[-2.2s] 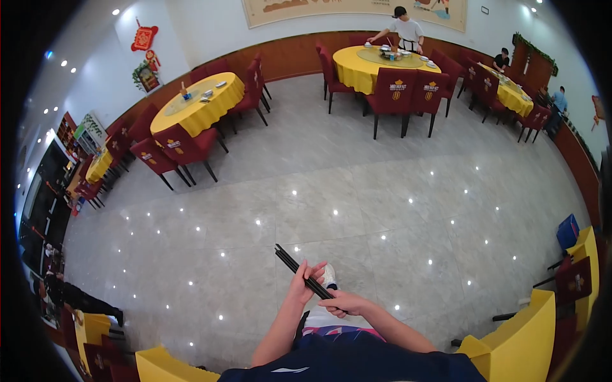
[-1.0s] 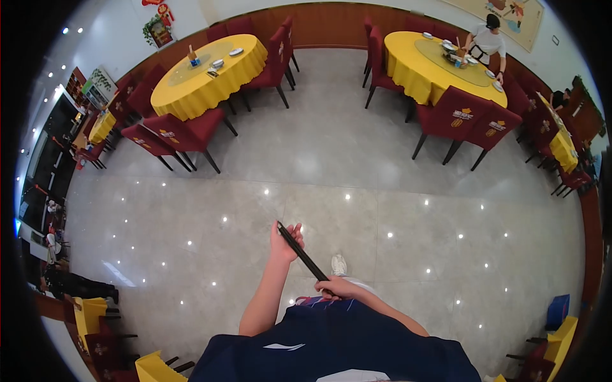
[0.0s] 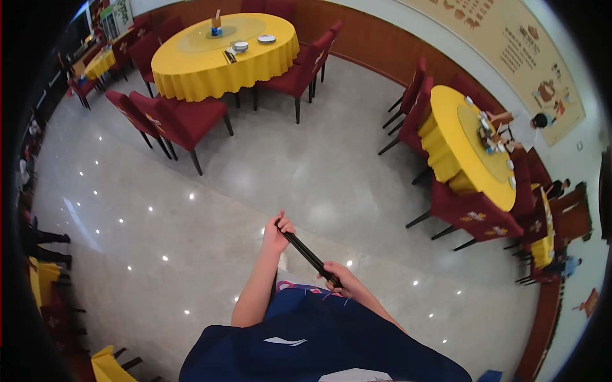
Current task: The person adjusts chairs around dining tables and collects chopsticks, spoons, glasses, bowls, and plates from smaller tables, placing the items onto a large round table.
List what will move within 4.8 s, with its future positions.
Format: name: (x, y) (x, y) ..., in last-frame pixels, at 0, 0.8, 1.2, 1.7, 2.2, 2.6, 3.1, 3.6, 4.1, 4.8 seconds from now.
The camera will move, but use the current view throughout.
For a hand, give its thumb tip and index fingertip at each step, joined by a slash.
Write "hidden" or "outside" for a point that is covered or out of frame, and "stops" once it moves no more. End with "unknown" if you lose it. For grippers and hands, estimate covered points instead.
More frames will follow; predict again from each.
bundle of black chopsticks: (308, 254) (268, 134) (279, 81) (247, 62) (221, 41) (218, 44) (220, 54) (222, 50) (224, 48) (229, 41)
left hand: (280, 214)/(281, 212) (240, 124)/(241, 119) (251, 76)/(256, 77) (226, 71)/(227, 67) (225, 51)/(228, 54) (221, 51)/(222, 53) (222, 59)/(218, 62) (224, 57)/(220, 58) (226, 55)/(222, 57) (256, 67)/(258, 68)
right hand: (325, 267)/(321, 270) (290, 162)/(283, 163) (293, 99)/(284, 106) (261, 74)/(262, 82) (227, 56)/(228, 61) (236, 53)/(237, 58) (270, 55)/(271, 59) (272, 64)/(273, 69) (258, 69)/(258, 74) (228, 125)/(228, 129)

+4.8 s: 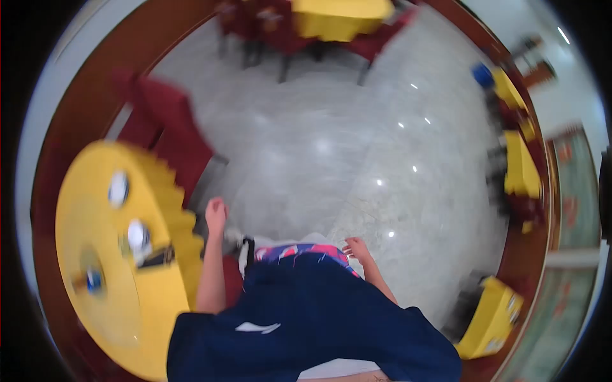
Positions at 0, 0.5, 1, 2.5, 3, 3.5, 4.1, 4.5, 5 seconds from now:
left hand: (221, 203)/(222, 200) (397, 205)/(393, 206) (455, 210)/(451, 211) (516, 231)/(515, 232) (530, 235)/(529, 235) (533, 247)/(533, 246) (531, 259)/(531, 259) (535, 274)/(535, 273) (532, 292)/(532, 290)
right hand: (348, 237)/(345, 238) (422, 255)/(417, 252) (463, 246)/(458, 244) (518, 265)/(516, 265) (523, 262)/(521, 261) (529, 278)/(528, 279) (530, 277)/(532, 283) (532, 280)/(530, 286) (519, 300)/(519, 303)

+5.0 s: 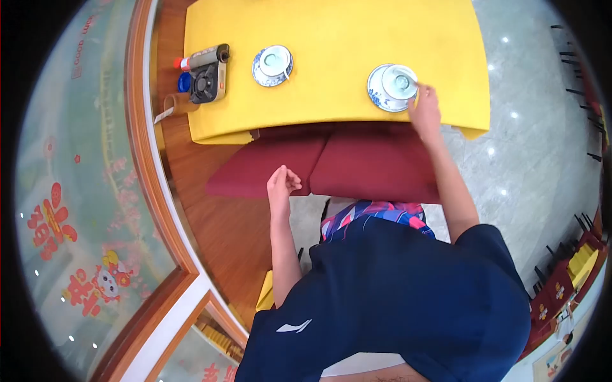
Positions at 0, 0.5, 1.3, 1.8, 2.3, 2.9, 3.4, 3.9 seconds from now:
white ceramic spoon: (413, 82) (418, 74) (236, 147) (264, 136) (360, 173) (468, 251) (513, 233) (547, 174)
white ceramic spoon: (285, 67) (285, 67) (282, 71) (272, 77) (367, 179) (484, 273) (533, 259) (564, 181)
left hand: (281, 166)/(291, 176) (280, 114)/(288, 118) (213, 138)/(216, 132) (239, 120)/(249, 115) (345, 145)/(367, 145) (496, 265)/(494, 259) (538, 235)/(537, 236) (568, 158)/(566, 154)
right hand: (411, 97)/(418, 84) (426, 86)/(431, 88) (280, 81)/(293, 78) (286, 88)/(283, 97) (382, 210)/(370, 221) (467, 287)/(454, 287) (519, 272)/(517, 266) (560, 200)/(555, 199)

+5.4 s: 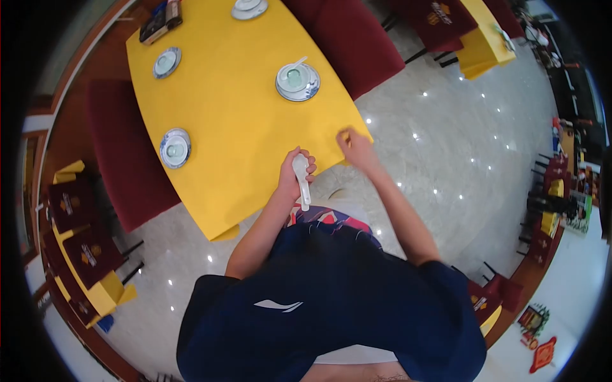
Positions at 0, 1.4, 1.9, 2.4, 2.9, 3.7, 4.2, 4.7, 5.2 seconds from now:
white ceramic spoon: (303, 182) (430, 161) hidden hidden hidden hidden hidden hidden hidden
white ceramic spoon: (302, 177) (425, 159) hidden hidden hidden hidden hidden hidden hidden
white ceramic spoon: (295, 66) (442, 133) (451, 129) (448, 44) (394, 18) outside outside (435, 17) hidden
white ceramic spoon: outside outside outside outside outside outside outside (415, 15) (464, 68)
left hand: (299, 149)/(307, 156) (407, 164)/(403, 149) (436, 128)/(434, 120) (436, 32)/(436, 34) (378, 8)/(381, 9) outside outside (436, 29)/(434, 22) (477, 84)/(475, 80)
right hand: (339, 138)/(343, 135) (450, 132)/(456, 137) (461, 126)/(459, 127) (461, 54)/(455, 52) (410, 5)/(404, 6) outside outside outside (465, 56)/(462, 52)

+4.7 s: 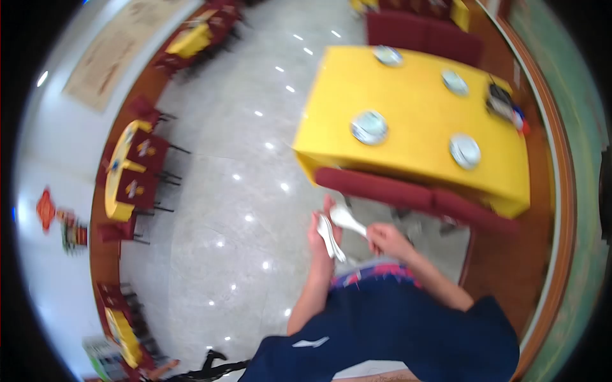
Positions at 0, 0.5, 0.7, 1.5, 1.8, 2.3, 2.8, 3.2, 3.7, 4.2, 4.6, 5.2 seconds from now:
white ceramic spoon: (347, 221) (262, 256) (238, 248) (177, 191) (154, 181) (148, 160) (148, 124) (148, 115) (143, 110) (141, 96) (139, 102) (126, 122)
left hand: (313, 212)/(322, 212) (245, 254)/(248, 253) (225, 250)/(228, 248) (174, 191)/(178, 188) (153, 181)/(155, 177) (147, 156)/(149, 155) (148, 122)/(153, 120) (149, 114)/(152, 113) (143, 109)/(145, 108) (140, 98)/(141, 98) (138, 104)/(139, 104) (126, 124)/(126, 125)
right hand: (369, 233)/(368, 241) (272, 256)/(279, 262) (242, 243)/(250, 246) (172, 197)/(179, 198) (149, 182)/(153, 188) (148, 161)/(150, 166) (148, 126)/(151, 129) (148, 115)/(150, 118) (144, 111)/(146, 113) (142, 96)/(143, 98) (140, 101)/(141, 103) (127, 120)/(127, 121)

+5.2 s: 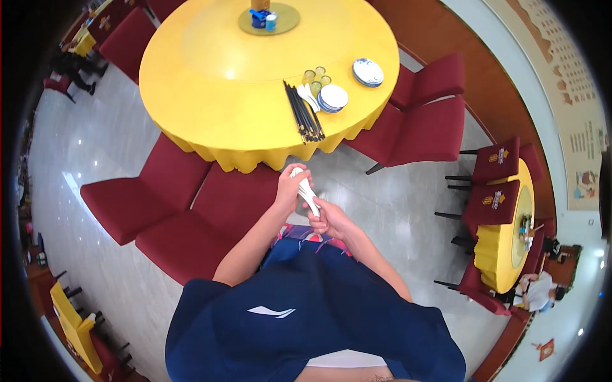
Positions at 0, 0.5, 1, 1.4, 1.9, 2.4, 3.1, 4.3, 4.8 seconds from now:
white ceramic spoon: (306, 190) (301, 114) (307, 83) (304, 83) (304, 95) hidden hidden hidden hidden
left hand: (307, 172)/(304, 167) (291, 97)/(293, 101) (299, 78)/(296, 83) (295, 77)/(284, 77) (284, 153)/(280, 149) (350, 375)/(346, 371) outside outside outside
right hand: (316, 197)/(305, 206) (318, 128)/(308, 138) (352, 108)/(345, 114) (350, 111)/(345, 118) (348, 166)/(345, 172) (332, 307)/(336, 305) (291, 376)/(296, 374) outside outside

